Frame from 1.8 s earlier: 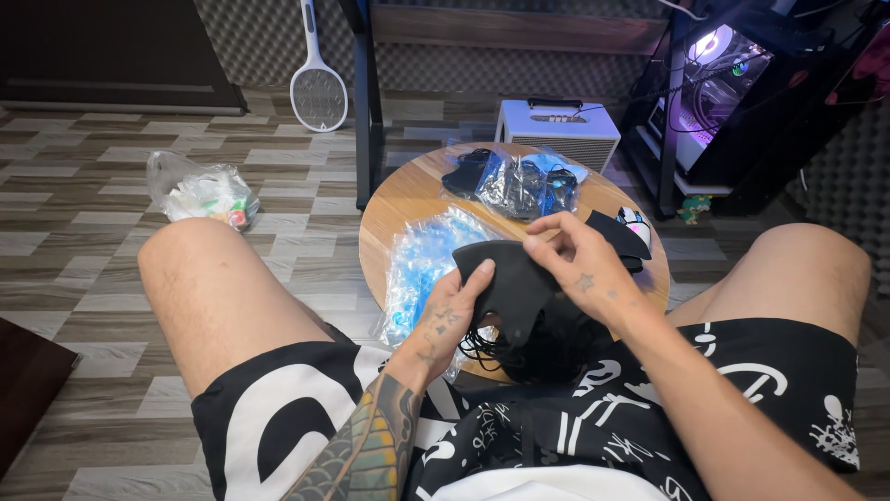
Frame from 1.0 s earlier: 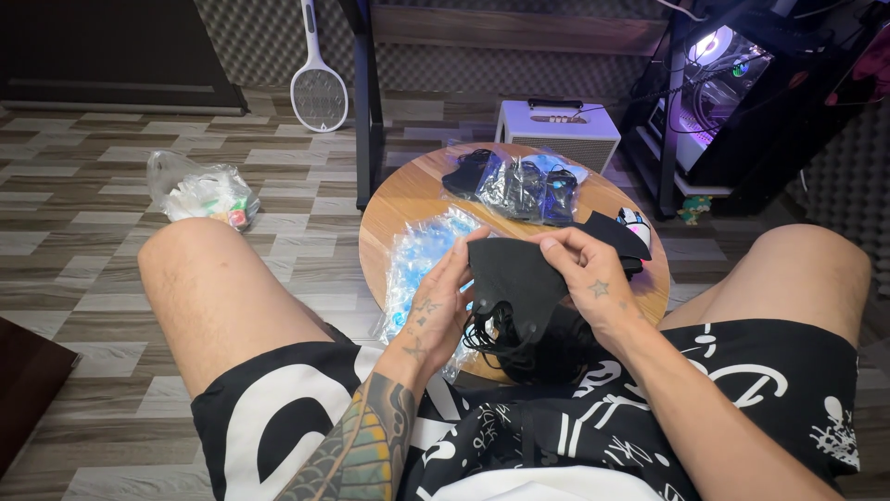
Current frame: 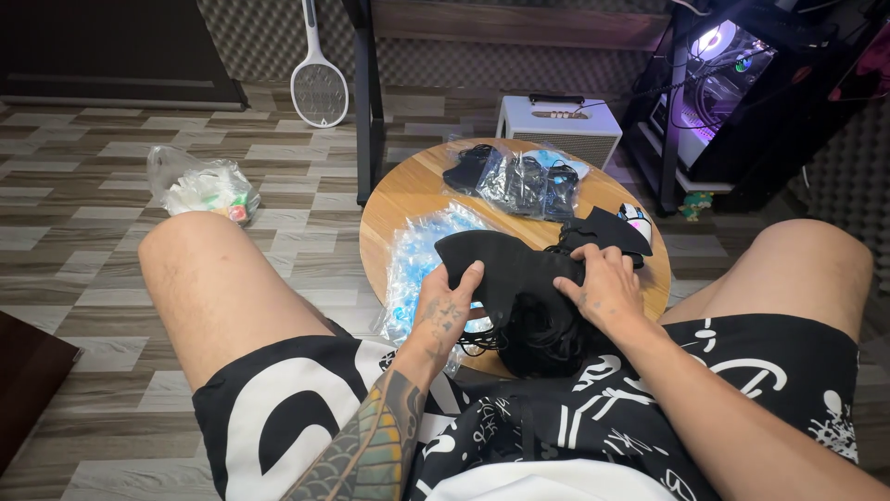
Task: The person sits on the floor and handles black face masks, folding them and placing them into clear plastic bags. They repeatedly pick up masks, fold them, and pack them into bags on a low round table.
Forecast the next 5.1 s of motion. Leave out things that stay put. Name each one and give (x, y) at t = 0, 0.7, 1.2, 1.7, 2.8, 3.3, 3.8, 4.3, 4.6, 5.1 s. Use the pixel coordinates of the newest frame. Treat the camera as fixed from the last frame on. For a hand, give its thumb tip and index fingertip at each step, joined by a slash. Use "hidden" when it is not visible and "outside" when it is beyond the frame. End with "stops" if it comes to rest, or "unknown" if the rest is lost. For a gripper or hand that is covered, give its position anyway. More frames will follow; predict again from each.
stack of black face masks: (489, 269) (484, 266) (480, 255) (509, 282) (526, 285) (521, 275) (493, 265) (491, 265) (489, 265) (481, 263)
black face mask: (556, 281) (566, 276) (546, 287) (517, 276) (526, 282) (521, 272) hidden hidden hidden hidden
black face mask: hidden hidden hidden hidden hidden hidden (553, 280) (553, 280) (558, 279) (589, 259)
left hand: (484, 260)/(485, 265) (477, 257)/(480, 261) (500, 255)/(504, 264) (517, 267)/(521, 285) (479, 240)/(492, 233) (517, 259)/(524, 267) (489, 255)/(492, 264) (483, 261)/(482, 265) stops
right hand: (561, 284)/(577, 260) (588, 258)/(593, 247) (564, 254)/(562, 250) (531, 253)/(535, 236) (551, 242)/(536, 250) (543, 229)/(534, 243) (557, 278)/(569, 258) (559, 286)/(577, 257) (573, 275)/(585, 259) (618, 230)/(620, 219)

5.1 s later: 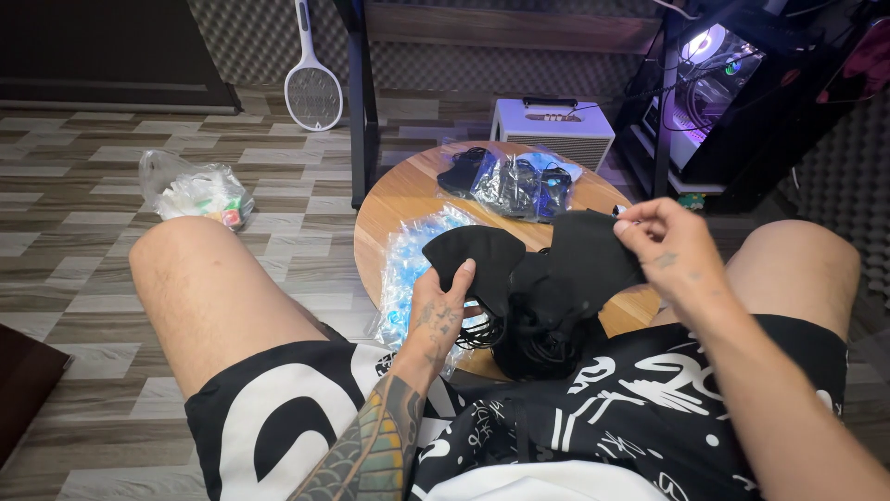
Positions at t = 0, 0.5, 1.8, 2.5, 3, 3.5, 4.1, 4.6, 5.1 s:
stack of black face masks: (477, 264) (508, 284) (515, 282) (502, 268) (480, 263) (479, 263) (479, 264) (500, 279) (509, 280)
black face mask: (584, 260) (523, 281) (515, 279) (502, 265) hidden hidden hidden hidden hidden
black face mask: hidden hidden hidden hidden (545, 279) (548, 276) (569, 266) (509, 277) (509, 277)
left hand: (475, 257)/(475, 266) (526, 274)/(521, 284) (470, 235)/(487, 227) (503, 255)/(502, 270) (474, 257)/(474, 267) (474, 259)/(476, 267) (475, 255)/(474, 263) (509, 270)/(505, 281) (494, 249)/(520, 270)
right hand: (612, 231)/(614, 220) (532, 248)/(536, 241) (542, 245)/(527, 246) (556, 220)/(543, 225) (552, 286)/(569, 260) (567, 276)/(581, 262) (605, 237)/(598, 232) (524, 248)/(528, 241) (523, 242)/(531, 236)

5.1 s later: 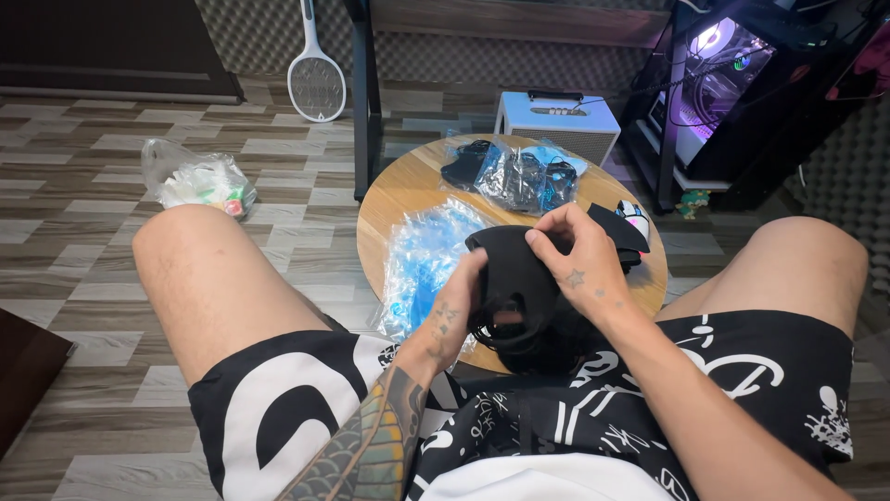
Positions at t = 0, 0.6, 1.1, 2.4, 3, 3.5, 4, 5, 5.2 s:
stack of black face masks: (515, 274) (522, 275) (519, 275) (490, 264) (485, 260) (506, 278) (511, 277) stops
black face mask: hidden hidden hidden (557, 274) (561, 266) (513, 275) stops
left hand: (500, 243)/(526, 264) (504, 239)/(511, 251) (476, 227)/(492, 223) (488, 251)/(481, 256) (492, 249)/(484, 261) (525, 260)/(522, 275) (493, 219)/(516, 250) (469, 227)/(488, 222) (467, 226)/(487, 223)
right hand: (529, 236)/(537, 230) (539, 230)/(534, 235) (544, 243)/(534, 250) (571, 270)/(583, 258) (580, 234)/(577, 224) (516, 246)/(529, 237) (518, 238)/(530, 232) (536, 242)/(521, 252) (536, 241)/(522, 247)

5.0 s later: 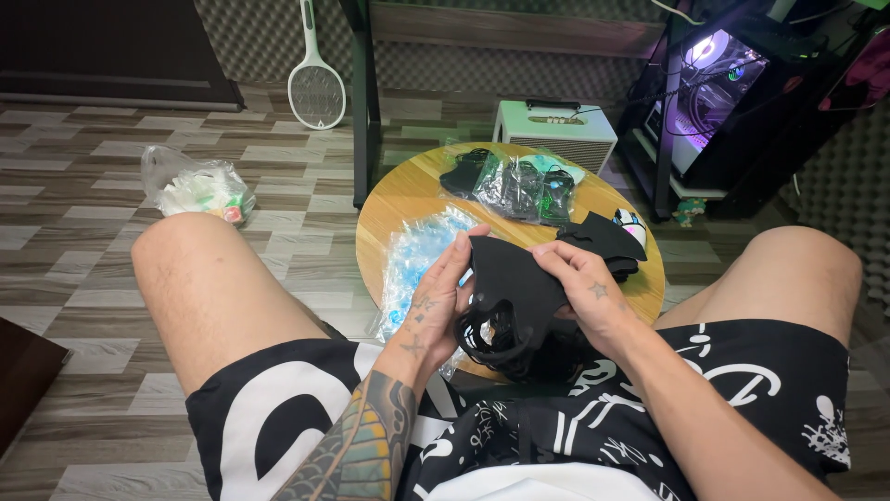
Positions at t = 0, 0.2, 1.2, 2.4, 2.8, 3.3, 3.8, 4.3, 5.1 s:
stack of black face masks: (515, 285) (514, 286) (501, 275) (480, 272) (496, 285) (512, 289) (515, 281) (509, 274) (485, 275)
black face mask: hidden hidden (558, 296) (579, 264) (514, 285) (516, 286) (515, 278) (509, 272) hidden
left hand: (470, 235)/(488, 230) (468, 234)/(487, 231) (500, 260)/(491, 266) (479, 259)/(472, 265) (505, 263)/(499, 277) (513, 271)/(513, 284) (519, 265)/(522, 281) (496, 254)/(498, 271) (476, 256)/(475, 267)
right hand: (536, 250)/(521, 260) (535, 249)/(521, 255) (556, 285)/(572, 263) (613, 233)/(607, 228) (517, 247)/(517, 239) (511, 252)/(515, 243) (523, 236)/(521, 239) (546, 226)/(533, 237) (573, 299)/(586, 278)

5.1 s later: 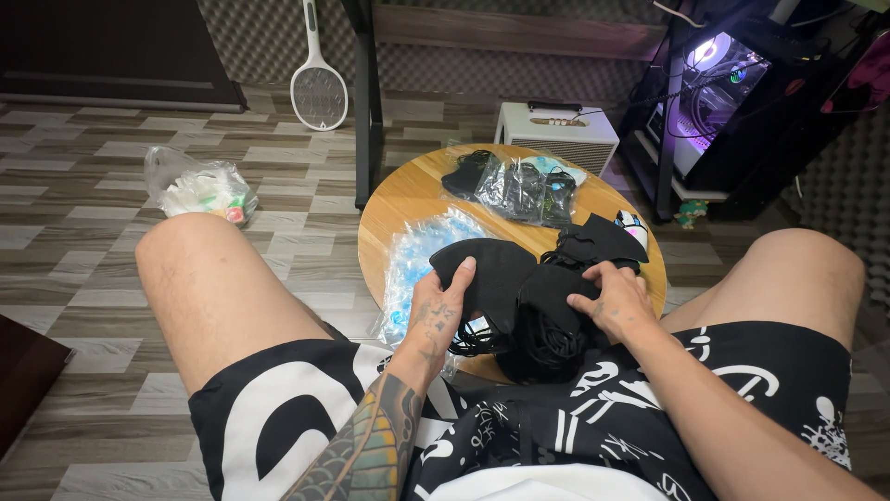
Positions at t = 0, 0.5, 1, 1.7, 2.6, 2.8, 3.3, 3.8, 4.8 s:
stack of black face masks: (487, 276) (487, 276) (478, 275) (512, 287) (527, 276) (541, 274) (597, 247) (644, 249) (586, 263)
black face mask: (555, 292) (564, 286) (531, 274) (520, 284) (527, 274) (541, 271) hidden hidden hidden
clear plastic bag with blue print: (417, 269) (417, 269) (417, 269) (417, 269) (417, 269) (417, 269) (417, 269) (450, 287) (513, 187)
left hand: (478, 256)/(477, 268) (478, 255)/(477, 267) (483, 257)/(484, 274) (493, 237)/(508, 269) (471, 220)/(493, 216) (523, 240)/(517, 237) (515, 227)/(505, 222) (417, 301)/(392, 291) (472, 178)/(458, 167)
right hand: (575, 300)/(588, 279) (591, 271)/(597, 263) (554, 238)/(553, 228) (539, 256)/(544, 248) (557, 236)/(544, 237) (562, 224)/(555, 223) (613, 233)/(623, 245) (665, 238)/(663, 242) (589, 241)/(563, 255)

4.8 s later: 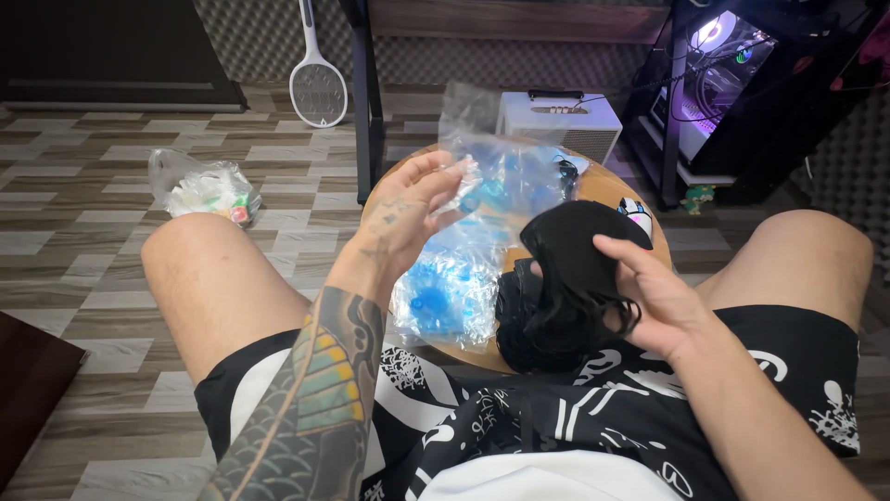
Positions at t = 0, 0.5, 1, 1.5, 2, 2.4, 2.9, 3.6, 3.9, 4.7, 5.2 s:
stack of black face masks: (584, 253) (585, 242) (585, 250) (679, 118) (630, 194) (616, 226) (607, 238) (577, 271) (576, 252) (575, 248) (575, 197)
clear plastic bag with blue print: (501, 178) (522, 197) (531, 190) (548, 213) (550, 248) (550, 257) (555, 266) (569, 270) (561, 249) (574, 241) (577, 180)
left hand: (466, 171)/(452, 160) (480, 166)/(478, 139) (497, 161)/(497, 128) (535, 181)/(548, 128) (564, 216)/(585, 152) (574, 215)/(600, 166) (586, 220)/(616, 168) (591, 181)/(587, 116) (535, 231)/(515, 202) (567, 239)/(563, 228) (564, 202)/(549, 192)
right hand: (586, 230)/(561, 245) (597, 235)/(590, 239) (607, 257)/(601, 251) (686, 119)/(690, 91) (610, 197)/(604, 201) (599, 223)/(609, 239) (618, 233)/(617, 255) (586, 251)/(588, 260) (619, 232)/(584, 236) (632, 227)/(595, 217) (624, 249)/(578, 238)

